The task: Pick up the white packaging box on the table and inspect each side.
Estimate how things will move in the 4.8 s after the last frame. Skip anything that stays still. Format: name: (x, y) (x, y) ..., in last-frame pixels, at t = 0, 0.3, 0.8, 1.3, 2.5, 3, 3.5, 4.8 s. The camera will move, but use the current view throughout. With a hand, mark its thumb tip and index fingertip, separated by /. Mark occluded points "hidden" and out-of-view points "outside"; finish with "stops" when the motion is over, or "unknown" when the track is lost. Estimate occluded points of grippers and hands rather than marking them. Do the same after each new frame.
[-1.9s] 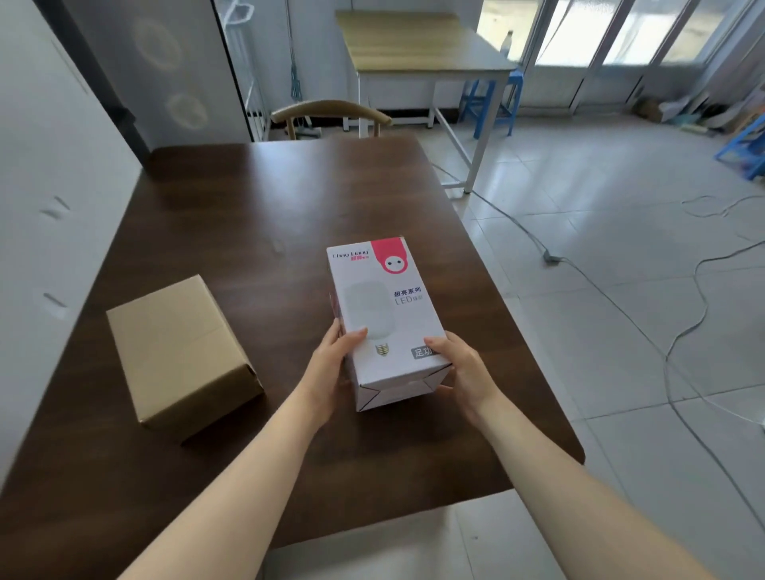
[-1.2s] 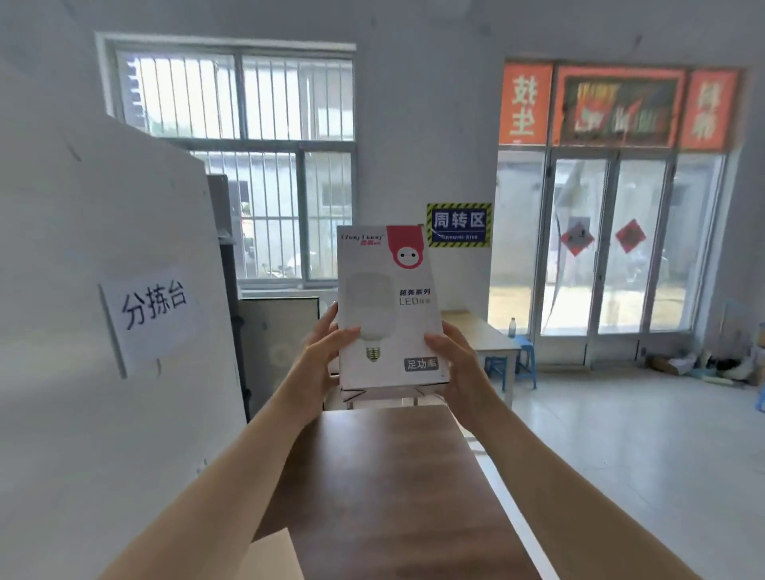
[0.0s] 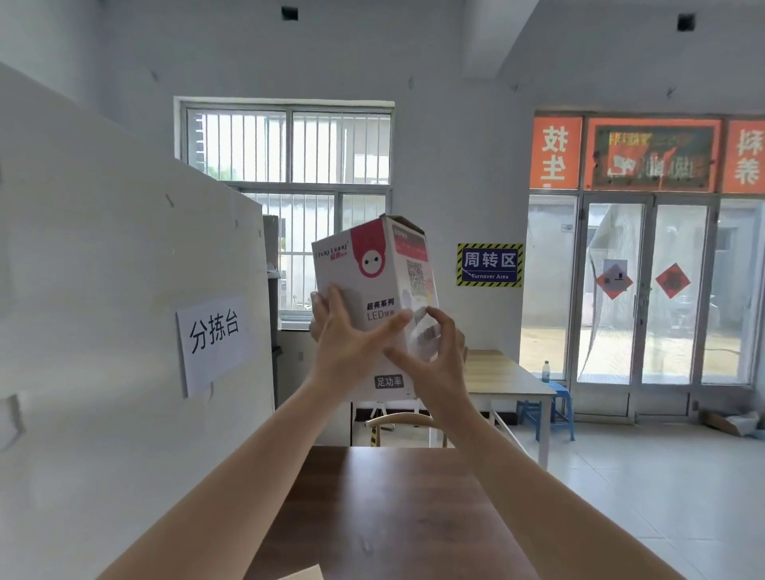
white LED bulb box: (378, 307) (366, 309) (385, 306) (392, 312) (363, 318) (380, 315) (393, 314) (230, 302)
left hand: (414, 311)/(342, 276) (387, 303)/(347, 286) (348, 293)/(339, 268) (355, 304)/(355, 278) (355, 316)/(336, 300) (342, 295)/(344, 296) (340, 296)/(344, 268) (178, 284)/(158, 248)
right hand: (380, 347)/(420, 306) (374, 354)/(411, 313) (415, 309)/(436, 285) (417, 327)/(429, 305) (371, 351)/(384, 300) (408, 314)/(420, 274) (423, 317)/(436, 273) (260, 302)/(267, 263)

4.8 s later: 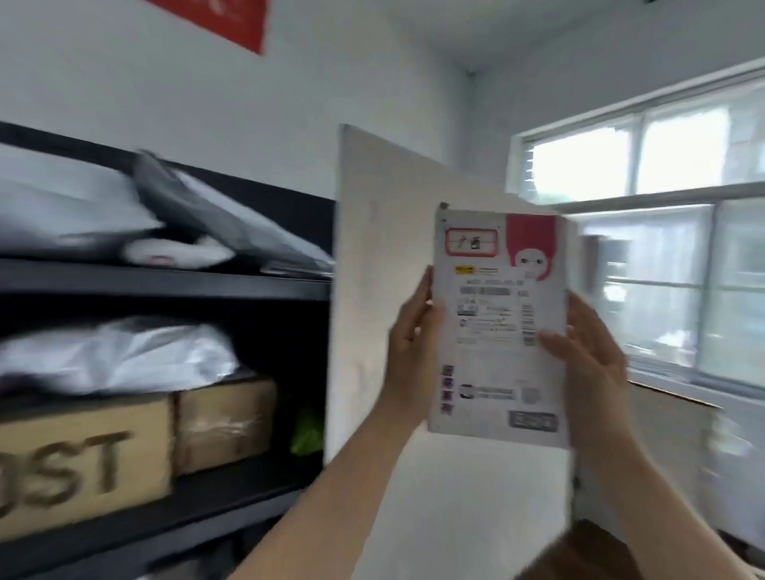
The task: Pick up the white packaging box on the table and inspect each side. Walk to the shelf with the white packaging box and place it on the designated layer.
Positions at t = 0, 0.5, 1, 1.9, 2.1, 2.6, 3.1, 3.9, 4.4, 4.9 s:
right hand: (536, 333)/(550, 286) outside unknown

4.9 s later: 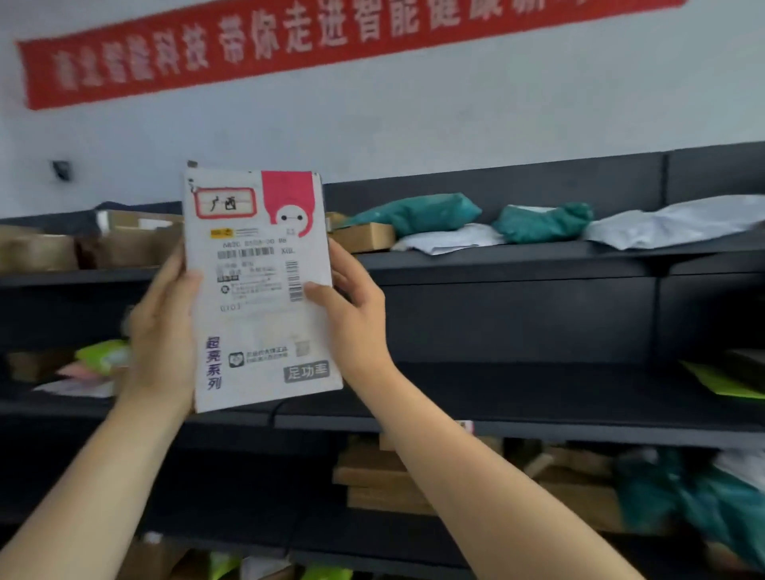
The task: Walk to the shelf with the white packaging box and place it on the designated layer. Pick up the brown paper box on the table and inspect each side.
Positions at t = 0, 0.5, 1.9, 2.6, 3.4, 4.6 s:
white LED bulb box: (261, 287) (363, 361) (460, 339) (453, 360) (460, 355) hidden
left hand: (196, 271)/(210, 232) (330, 334)/(341, 292) (430, 313)/(444, 324) (430, 332)/(441, 340) (523, 314)/(525, 298) outside
right hand: (309, 289)/(321, 243) (422, 360)/(436, 313) (476, 320)/(474, 318) (468, 336)/(469, 340) (613, 319)/(623, 305) unknown

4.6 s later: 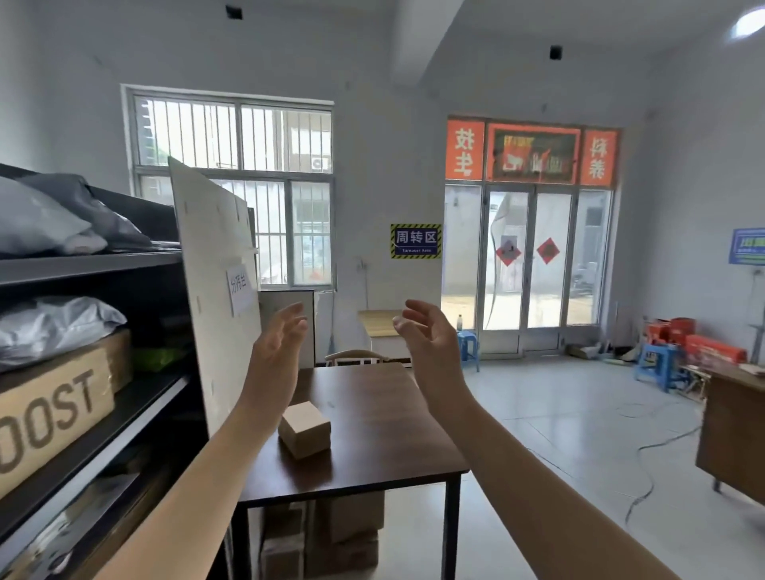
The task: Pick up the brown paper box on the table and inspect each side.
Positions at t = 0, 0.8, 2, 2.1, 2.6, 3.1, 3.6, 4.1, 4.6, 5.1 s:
brown cardboard box: (305, 429) (305, 429) (305, 429) (305, 429) (305, 429) (305, 429) (305, 429) (304, 427) (304, 357) (313, 248)
left hand: (310, 316)/(314, 301) (291, 292)/(296, 282) (300, 276)/(298, 270) (300, 277)/(299, 270) (300, 268)/(301, 262) (291, 285)/(294, 279) (289, 371)/(288, 367) (285, 418)/(282, 430) (290, 348)/(291, 354) (300, 241)/(302, 238)
right hand: (396, 319)/(401, 300) (364, 302)/(367, 289) (350, 279)/(352, 269) (351, 279)/(353, 270) (341, 273)/(342, 264) (331, 282)/(332, 276) (327, 359)/(327, 357) (319, 413)/(317, 420) (318, 350)/(312, 356) (325, 247)/(327, 243)

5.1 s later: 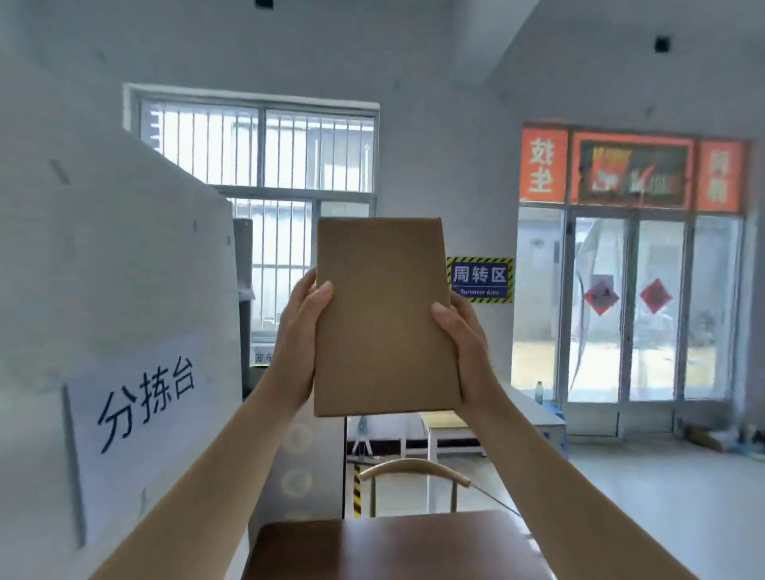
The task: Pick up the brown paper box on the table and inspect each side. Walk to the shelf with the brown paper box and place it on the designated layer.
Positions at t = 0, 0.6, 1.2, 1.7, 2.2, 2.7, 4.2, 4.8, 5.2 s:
brown cardboard box: (385, 316) (398, 314) (386, 362) (382, 378) (391, 383) (412, 364) (445, 432) hidden hidden
left hand: (335, 286)/(343, 273) (379, 287)/(338, 259) (370, 339)/(357, 311) (363, 352)/(359, 333) (347, 360)/(376, 358) (326, 339)/(380, 342) (390, 423)/(365, 343) outside unknown
right hand: (426, 311)/(425, 293) (403, 315)/(447, 276) (380, 363)/(432, 310) (410, 367)/(423, 336) (426, 366)/(453, 326) (456, 364)/(454, 317) (468, 419)/(501, 354) unknown

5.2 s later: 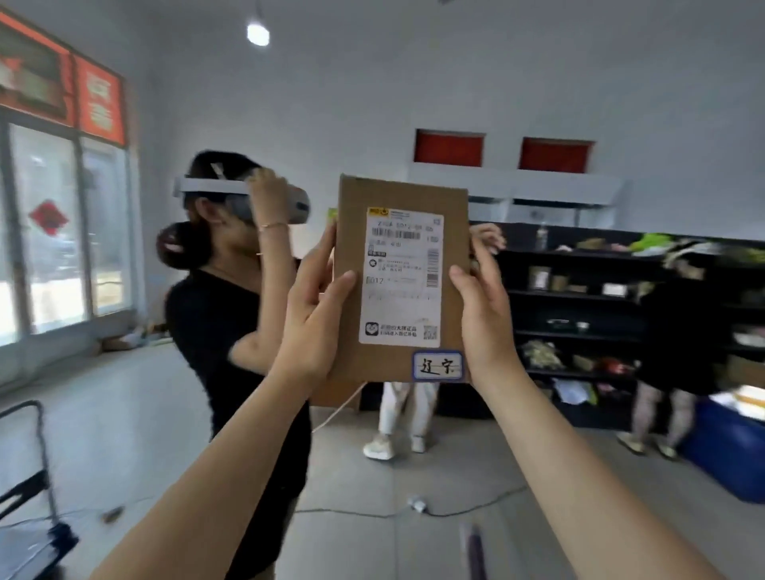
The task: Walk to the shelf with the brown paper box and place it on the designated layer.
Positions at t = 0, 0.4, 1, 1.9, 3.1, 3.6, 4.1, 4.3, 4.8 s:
brown cardboard box: (400, 281) outside outside hidden hidden hidden outside outside outside
left hand: (355, 266)/(336, 215) (746, 314)/(728, 252) outside outside outside unknown
right hand: (448, 269)/(455, 231) outside unknown

